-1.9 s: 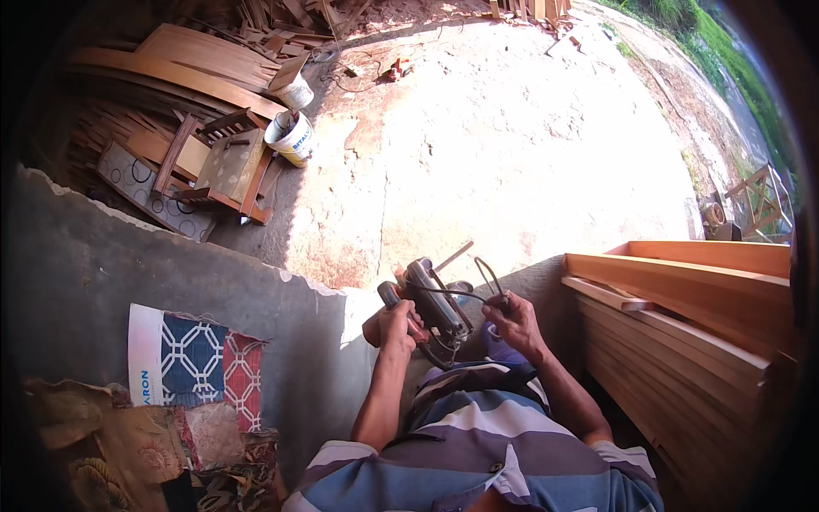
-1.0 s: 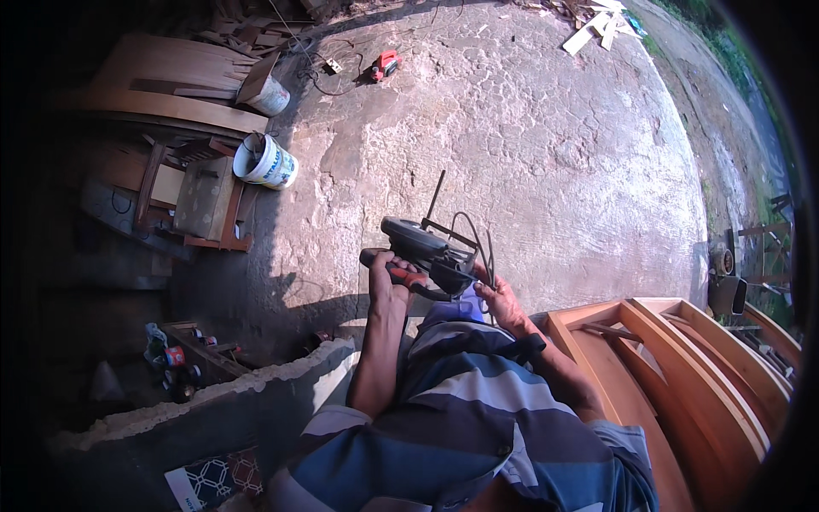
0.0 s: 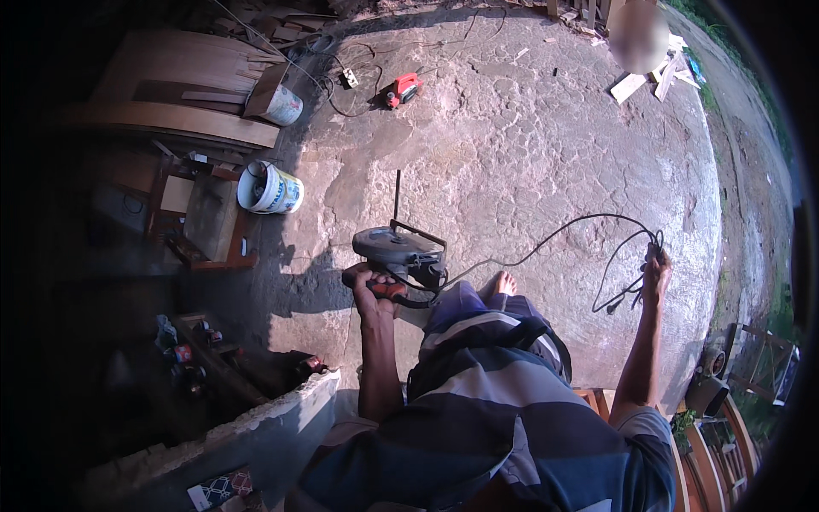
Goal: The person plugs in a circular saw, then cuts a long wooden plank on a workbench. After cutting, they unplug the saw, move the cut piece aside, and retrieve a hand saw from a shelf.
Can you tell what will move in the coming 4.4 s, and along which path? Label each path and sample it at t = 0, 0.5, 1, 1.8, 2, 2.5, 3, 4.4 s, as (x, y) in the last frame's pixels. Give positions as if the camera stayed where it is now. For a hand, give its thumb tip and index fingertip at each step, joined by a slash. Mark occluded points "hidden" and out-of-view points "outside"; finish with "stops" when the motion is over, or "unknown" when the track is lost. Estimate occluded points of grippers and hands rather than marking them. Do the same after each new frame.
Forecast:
circular saw with red handle: (397, 260) (400, 248) (388, 178) (441, 97) (444, 84) (411, 52) (428, 26) outside
black power cord: (633, 237) (672, 94) (567, 112) (461, 125) (469, 87) (535, 100) (523, 69) (480, 26)
left hand: (370, 270)/(370, 277) (389, 243)/(386, 243) (362, 193)/(369, 197) (423, 106)/(424, 110) (425, 91)/(428, 92) (390, 54)/(392, 57) (411, 24)/(410, 27) outside
right hand: (651, 245)/(647, 254) (705, 69)/(704, 71) (580, 65)/(588, 73) (478, 53)/(474, 61) (473, 31)/(476, 38) (511, 34)/(523, 40) (519, 7)/(526, 9) outside/(531, 5)

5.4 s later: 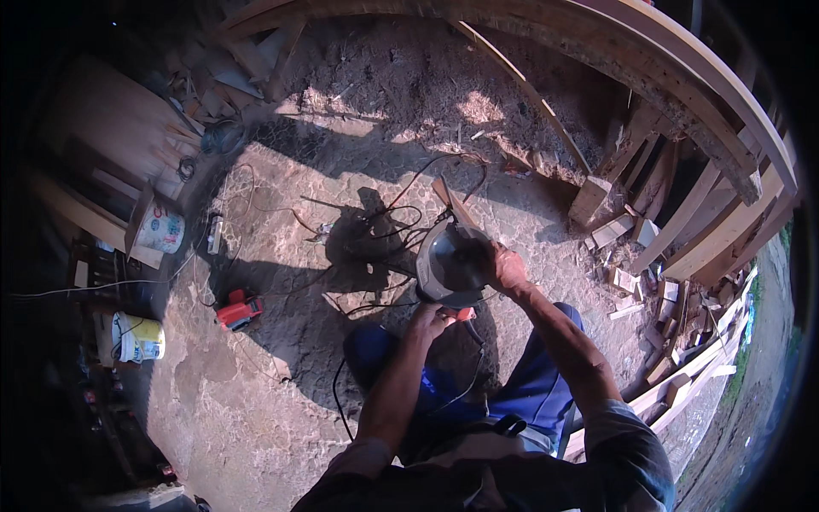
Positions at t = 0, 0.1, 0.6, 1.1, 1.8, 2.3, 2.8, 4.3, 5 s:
circular saw with red handle: (454, 265) (457, 257) (457, 257) (452, 260) (428, 268) (425, 271) (446, 263) (465, 270) (444, 267)
pale square wooden block: hidden hidden hidden hidden (638, 231) (641, 212) (557, 223) (484, 224) (479, 225)
left hand: (451, 296)/(452, 290) (450, 288)/(452, 281) (449, 283)/(448, 280) (428, 258)/(404, 271) (408, 265)/(398, 269) (406, 267)/(394, 272) (423, 260)/(405, 268) (503, 252)/(466, 202) (422, 256)/(403, 252)
right hand: (479, 261)/(489, 247) (476, 253)/(485, 241) (482, 253)/(486, 242) (490, 261)/(490, 254) (636, 236)/(627, 239) (641, 223)/(634, 221) (546, 243)/(546, 240) (488, 258)/(490, 232) (502, 256)/(513, 235)

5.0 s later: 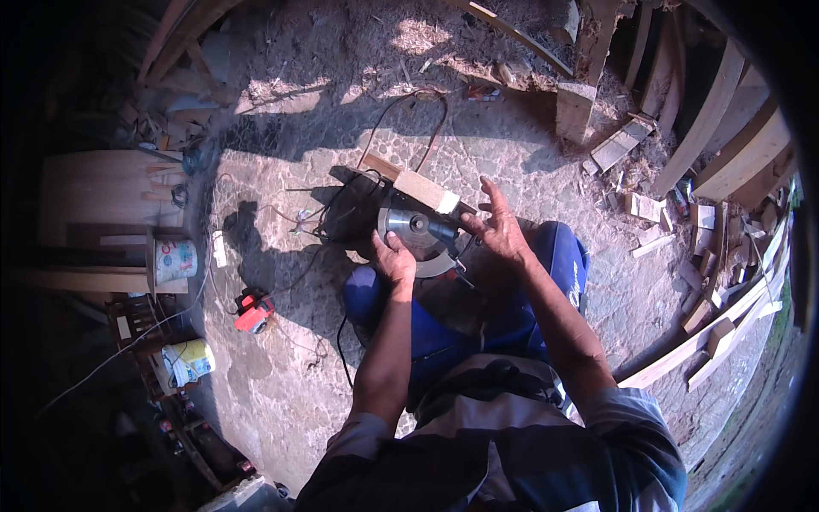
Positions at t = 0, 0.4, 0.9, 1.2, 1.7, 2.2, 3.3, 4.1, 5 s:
right hand: (472, 217)/(484, 186) (460, 265)/(452, 283) (453, 276)/(465, 272) (463, 260)/(449, 283) (457, 277)/(467, 271) (451, 273)/(460, 282) (466, 268)/(460, 264) (464, 273)/(457, 266) (452, 240)/(462, 207)

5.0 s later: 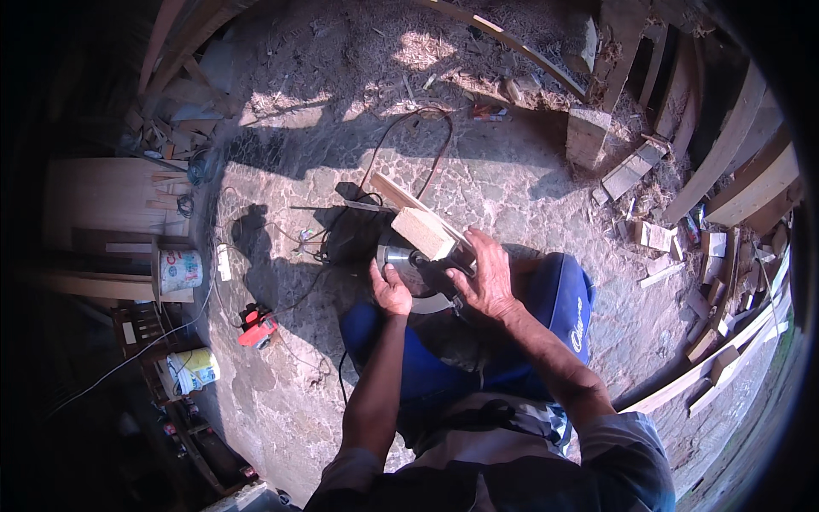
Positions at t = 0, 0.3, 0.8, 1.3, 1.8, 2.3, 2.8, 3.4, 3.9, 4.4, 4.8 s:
circular saw with red handle: (420, 269) (420, 268) (418, 268) (418, 268) (417, 272) (420, 269) (418, 267) (422, 269) (428, 255) (434, 250) (434, 248)
pale square wooden block: (422, 233) (422, 233) (422, 233) (422, 233) (420, 234) (422, 233) (422, 231) (432, 235) (539, 176) stops
left hand: (388, 264)/(374, 257) (388, 265)/(373, 257) (387, 265)/(373, 257) (386, 265)/(371, 257) (386, 264)/(372, 257) (388, 264)/(374, 258) (390, 263)/(376, 256) (390, 263)/(376, 255) (395, 259)/(380, 255) (404, 256)/(388, 255) (405, 255)/(389, 254)
right hand: (452, 276)/(463, 243) (465, 309)/(458, 299) (461, 311)/(457, 307) (457, 310)/(448, 300) (441, 266)/(447, 230) (465, 272)/(477, 245) (438, 263)/(450, 227) (452, 266)/(456, 233) (515, 228)/(525, 218) (486, 272)/(478, 290) (486, 271)/(477, 287)

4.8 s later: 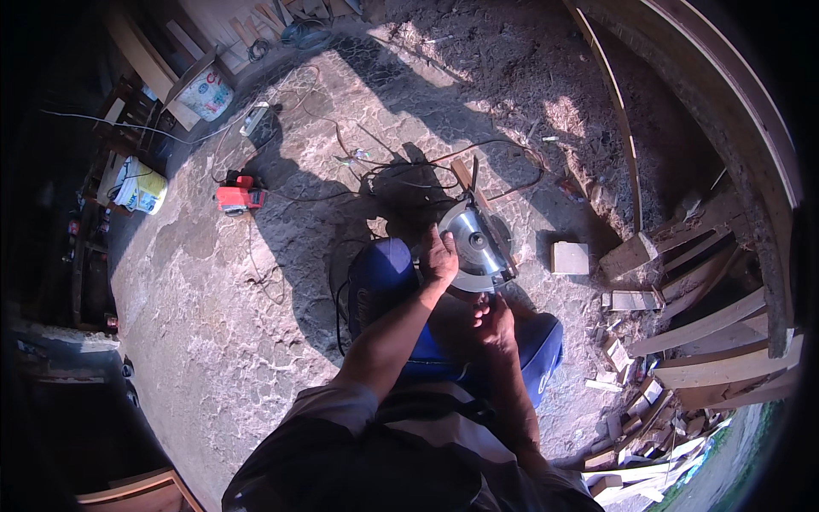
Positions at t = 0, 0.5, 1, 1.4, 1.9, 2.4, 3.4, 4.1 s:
circular saw with red handle: (476, 246) (475, 247) (474, 248) (472, 249) (486, 243) (515, 246) (519, 252) (521, 257)
black power cord: (397, 179) (397, 179) (397, 179) (397, 179) (397, 179) (397, 179) (397, 179) (364, 244)
left hand: (449, 233)/(432, 223) (448, 233)/(432, 224) (448, 232)/(431, 221) (447, 232)/(430, 221) (463, 230)/(444, 216) (510, 225)/(494, 207) (434, 268)/(436, 249) (355, 236)/(360, 237)
right hand: (499, 291)/(486, 298) (498, 292)/(482, 301) (483, 301)/(497, 297) (483, 301)/(492, 301) (503, 290)/(503, 301) (529, 287)/(515, 295) (539, 289)/(526, 293) (461, 320)/(459, 314)

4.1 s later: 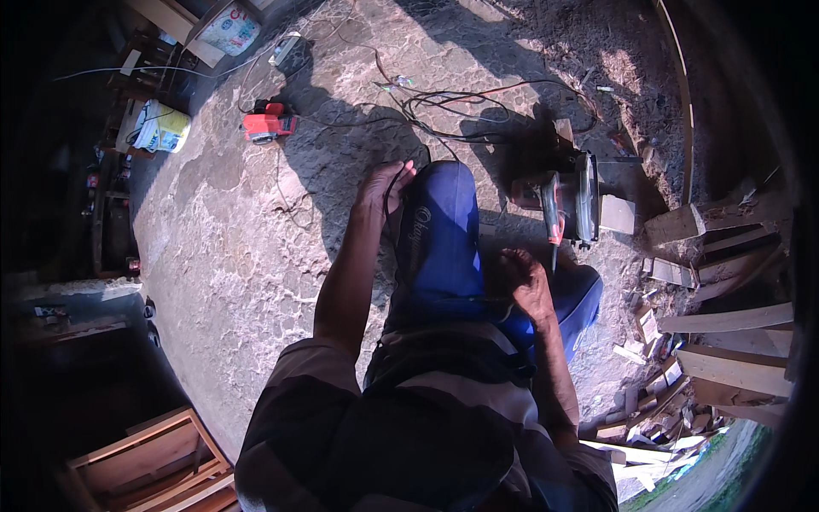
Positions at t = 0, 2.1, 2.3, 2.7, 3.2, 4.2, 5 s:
black power cord: (403, 173) (238, 88) (119, 49) hidden hidden hidden hidden
left hand: (396, 162)/(401, 164) (225, 40)/(240, 47) unknown
right hand: (507, 261)/(503, 254) (476, 278)/(455, 256) (467, 318)/(455, 284) unknown

